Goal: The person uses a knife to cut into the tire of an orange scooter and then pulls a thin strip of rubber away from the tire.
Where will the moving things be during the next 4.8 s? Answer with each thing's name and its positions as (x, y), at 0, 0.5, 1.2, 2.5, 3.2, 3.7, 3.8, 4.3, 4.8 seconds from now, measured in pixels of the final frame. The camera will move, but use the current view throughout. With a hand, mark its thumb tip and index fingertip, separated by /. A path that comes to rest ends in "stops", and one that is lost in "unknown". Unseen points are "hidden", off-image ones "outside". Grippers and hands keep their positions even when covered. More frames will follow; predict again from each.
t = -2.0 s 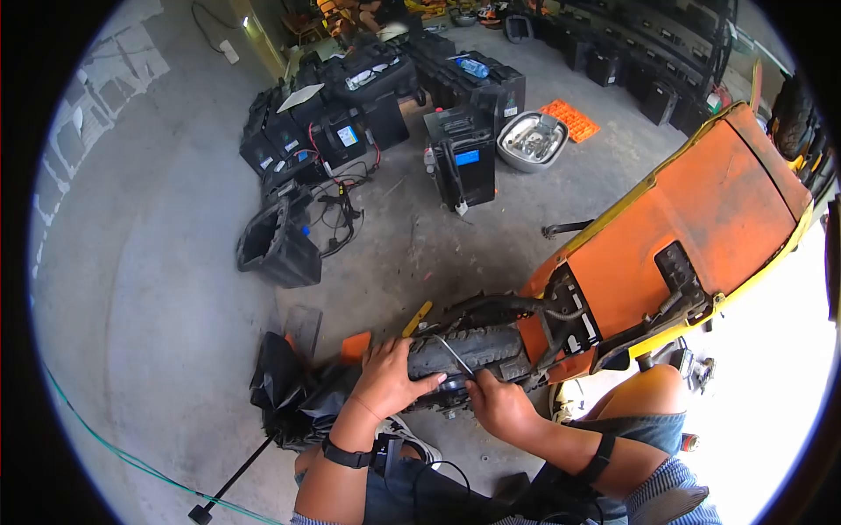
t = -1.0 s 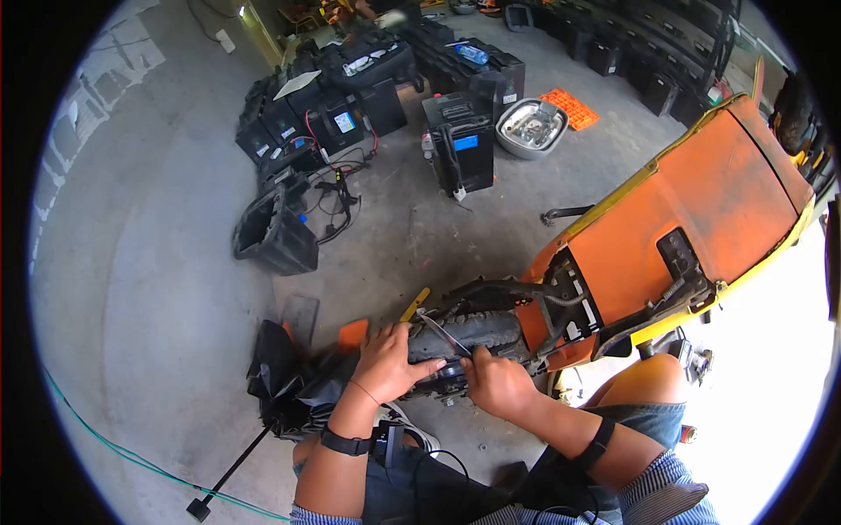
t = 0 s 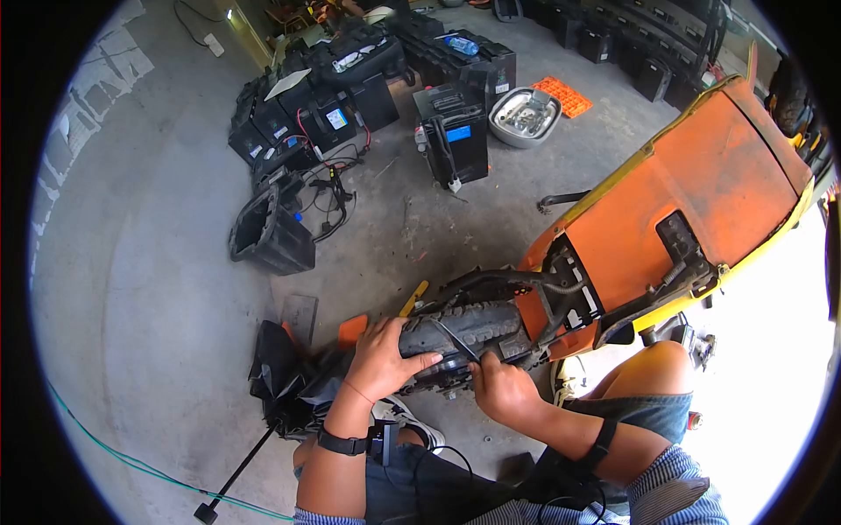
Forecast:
folding knife with black handle: (464, 348) (457, 342) (466, 348) (465, 347) (449, 340) (453, 341) (457, 345) (467, 350) (464, 348)
left hand: (437, 357)/(405, 321) (436, 359)/(386, 327) stops

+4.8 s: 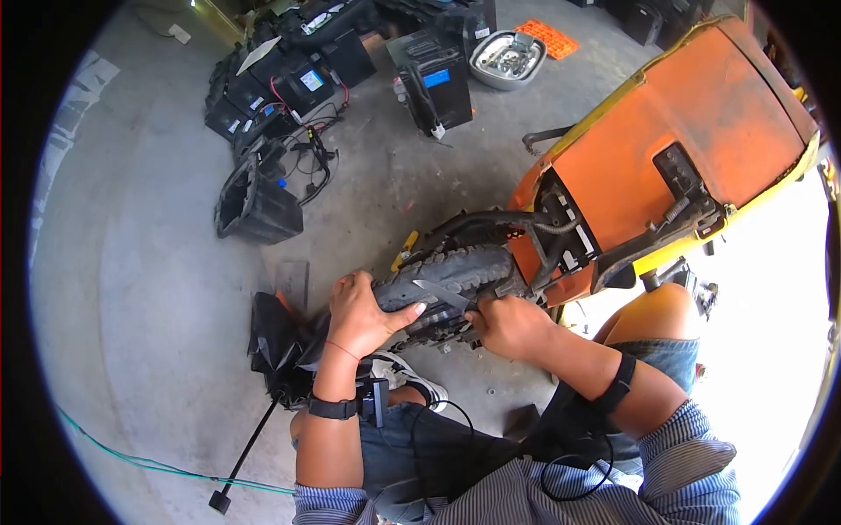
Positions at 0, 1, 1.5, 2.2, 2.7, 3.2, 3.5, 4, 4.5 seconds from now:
left hand: (421, 312)/(370, 285) (421, 311)/(370, 286) (421, 312)/(371, 287) (421, 311)/(382, 280) (420, 309)/(389, 271) (423, 295)/(393, 268) (424, 294)/(393, 265) (424, 293)/(394, 274) (424, 296)/(391, 272)
right hand: (470, 320)/(486, 322) (454, 310)/(475, 309) (456, 317)/(476, 313) (477, 333)/(481, 324) (474, 333)/(476, 323) (470, 331)/(475, 323) (469, 330)/(474, 324) (443, 317)/(461, 328) (446, 318)/(468, 326)

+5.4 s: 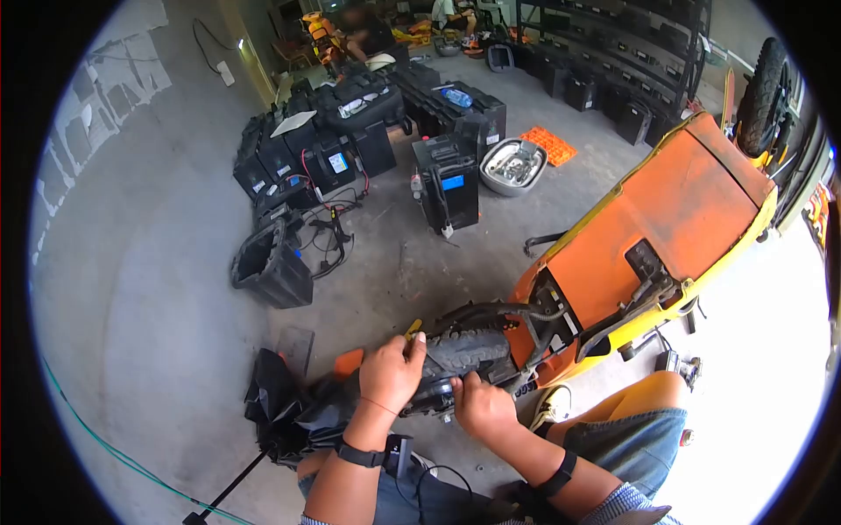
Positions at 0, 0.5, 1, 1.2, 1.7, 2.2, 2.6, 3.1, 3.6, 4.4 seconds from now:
left hand: (421, 337)/(405, 360) (427, 350)/(399, 346) (440, 362)/(412, 343) stops

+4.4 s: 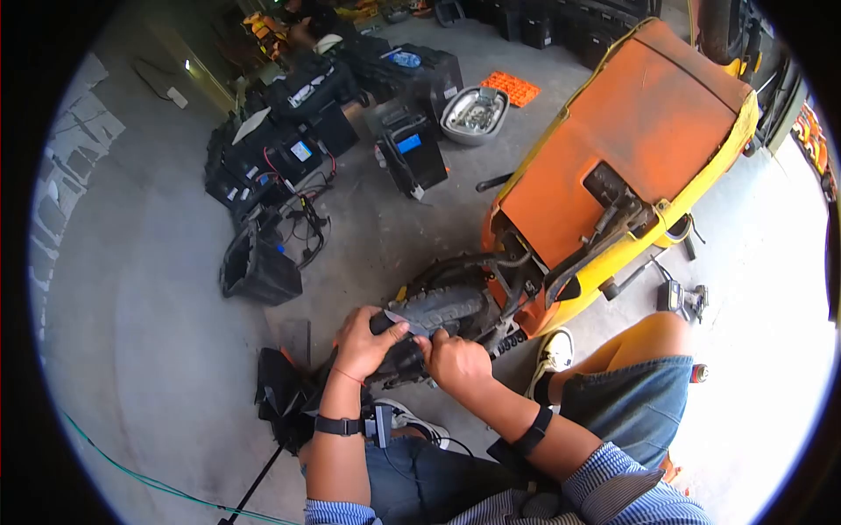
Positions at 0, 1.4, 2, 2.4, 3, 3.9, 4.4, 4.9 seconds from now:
folding knife with black handle: (413, 329) (416, 328) (410, 324) (420, 326) (417, 323) (415, 324) (437, 336) (459, 312)
left hand: (405, 325)/(380, 313) (408, 325)/(380, 312) (403, 321)/(381, 313) (411, 321)/(385, 311) (409, 321)/(381, 311) (409, 313)/(388, 313) (378, 303)/(379, 323) (406, 327)/(379, 308)
right hand: (417, 339)/(442, 348) (422, 339)/(448, 349) (413, 336)/(439, 347) (426, 337)/(450, 345) (422, 336)/(446, 345) (416, 333)/(440, 346) (440, 345)/(464, 358) (472, 324)/(513, 333)

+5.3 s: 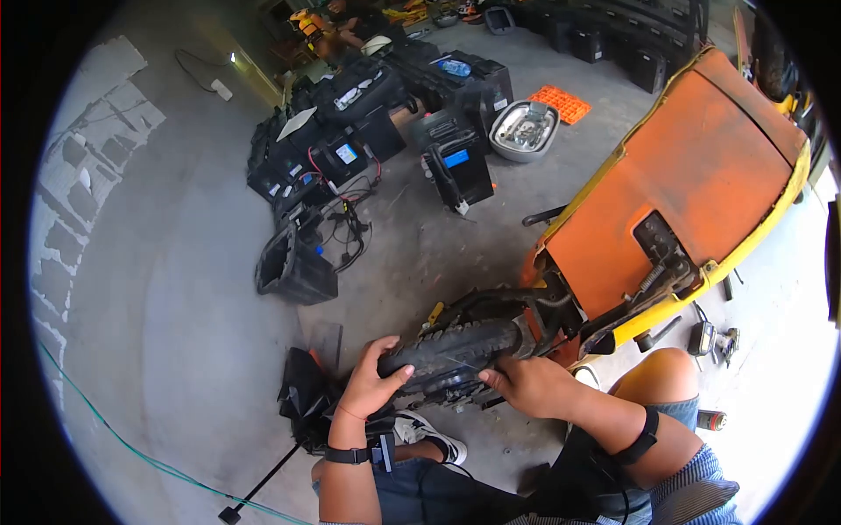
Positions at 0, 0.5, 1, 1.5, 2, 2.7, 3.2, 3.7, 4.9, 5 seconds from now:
folding knife with black handle: (478, 369) (462, 369) (461, 371) (458, 366) (459, 368) (455, 368) (462, 363) (497, 346) (426, 365) (425, 360)
left hand: (412, 370)/(397, 342) (418, 374)/(404, 343) (419, 373)/(405, 344) (418, 371)/(405, 343) (424, 368)/(411, 352) (425, 367)/(421, 364) (419, 365)/(419, 363) (406, 346)/(400, 346) (409, 328)/(400, 322) (421, 332)/(410, 328)
right hand: (485, 374)/(508, 381) (470, 374)/(493, 377) (467, 381)/(493, 386) (467, 373)/(488, 373) (467, 374)/(482, 371) (477, 377)/(471, 368) (484, 374)/(479, 364) (498, 351)/(505, 358) (445, 389)/(399, 369) (439, 375)/(401, 361)

